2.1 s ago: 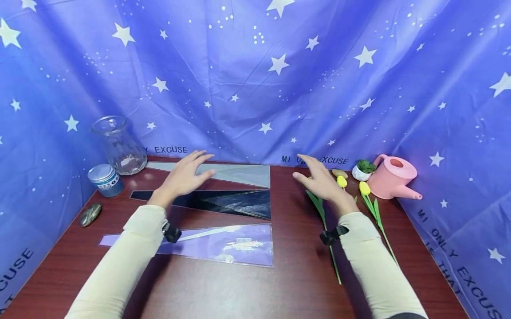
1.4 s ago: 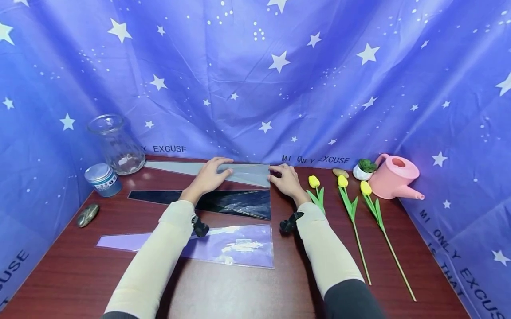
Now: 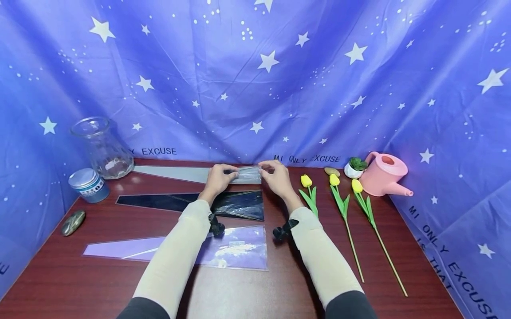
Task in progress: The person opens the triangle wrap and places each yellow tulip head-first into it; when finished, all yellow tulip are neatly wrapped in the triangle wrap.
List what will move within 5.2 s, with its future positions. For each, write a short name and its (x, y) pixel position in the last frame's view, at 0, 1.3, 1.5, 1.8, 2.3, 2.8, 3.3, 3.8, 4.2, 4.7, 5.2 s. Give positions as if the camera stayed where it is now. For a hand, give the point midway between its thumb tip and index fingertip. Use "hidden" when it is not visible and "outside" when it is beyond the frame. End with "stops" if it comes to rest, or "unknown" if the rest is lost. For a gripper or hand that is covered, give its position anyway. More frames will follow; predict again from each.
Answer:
yellow tulip: (317, 216) (317, 216) (317, 219) (316, 219) (318, 179) (315, 161) (297, 167) (282, 169) (275, 171) (269, 176) (268, 175)
right hand: (263, 168) (323, 230) (324, 230) (326, 230) (317, 194) (307, 166) (290, 168) (274, 170) (267, 172) (277, 166) (308, 167)

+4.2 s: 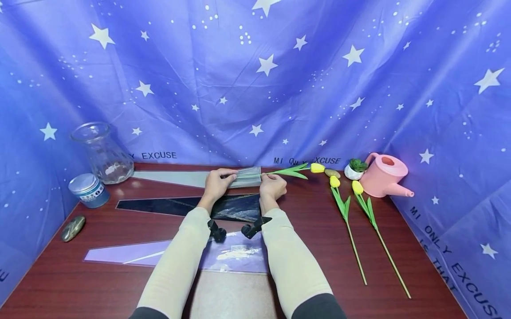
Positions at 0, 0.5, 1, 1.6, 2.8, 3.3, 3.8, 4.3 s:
yellow tulip: (275, 173) (269, 179) (268, 178) (268, 178) (262, 175) (244, 177) (239, 179) (240, 179)
right hand: (267, 174) (277, 168) (308, 169) (306, 178) (300, 174) (281, 177) (275, 180) (287, 179)

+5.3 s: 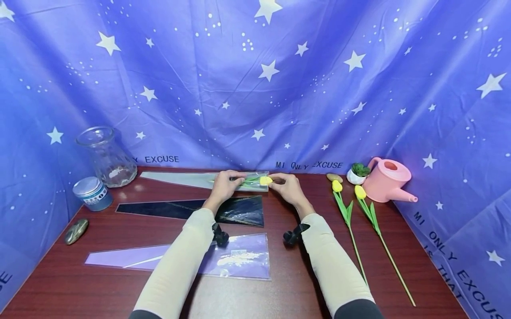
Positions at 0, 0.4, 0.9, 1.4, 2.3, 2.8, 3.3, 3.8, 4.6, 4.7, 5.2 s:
left hand: (249, 178) (249, 178) (250, 178) (249, 174) (241, 203) stops
right hand: (272, 182) (268, 181) (267, 179) (276, 184) (260, 211) (262, 210) (261, 206) (293, 202) (361, 233) (359, 234) (356, 236)

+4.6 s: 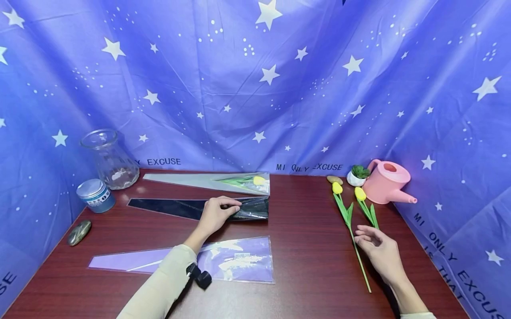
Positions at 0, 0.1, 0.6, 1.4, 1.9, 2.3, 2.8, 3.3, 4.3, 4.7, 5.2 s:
yellow tulip: (350, 229) (350, 229) (350, 228) (349, 213) (340, 195) (330, 192) (304, 198) (290, 200) (279, 215) stops
right hand: (362, 234) (359, 235) (356, 237) (354, 224) (340, 203) (328, 195) (301, 199) (285, 203) (279, 207) (313, 189) (322, 194)

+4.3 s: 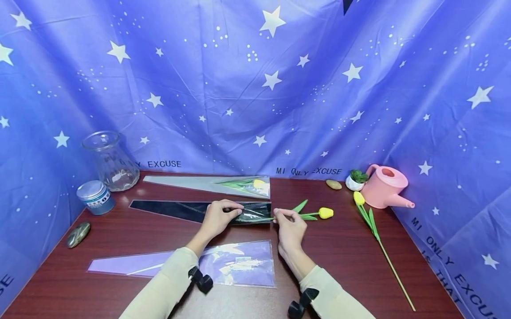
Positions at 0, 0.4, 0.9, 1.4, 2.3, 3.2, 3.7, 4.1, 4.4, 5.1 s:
yellow tulip: (279, 218) (280, 216) (280, 216) (280, 216) (266, 215) (244, 214) (244, 216) (244, 216) (244, 217) (240, 215)
right hand: (280, 209) (313, 192) (322, 198) (317, 210) (304, 215) (281, 217) (282, 217) (294, 219) (296, 219) (291, 215)

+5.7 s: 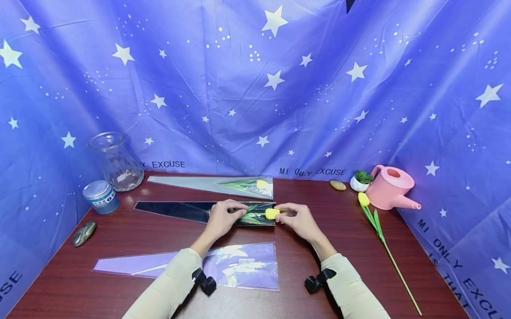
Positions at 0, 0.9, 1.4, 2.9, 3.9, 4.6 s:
purple triangular flower sleeve: (197, 265) (197, 265) (197, 265) (198, 258) (200, 256) (202, 251)
yellow tulip: (227, 214) (215, 213) stops
left hand: (251, 211) (251, 211) (252, 208) (252, 251) (254, 249) (253, 244)
right hand: (278, 215) (267, 215) (284, 214) (274, 254) (277, 246) (301, 229)

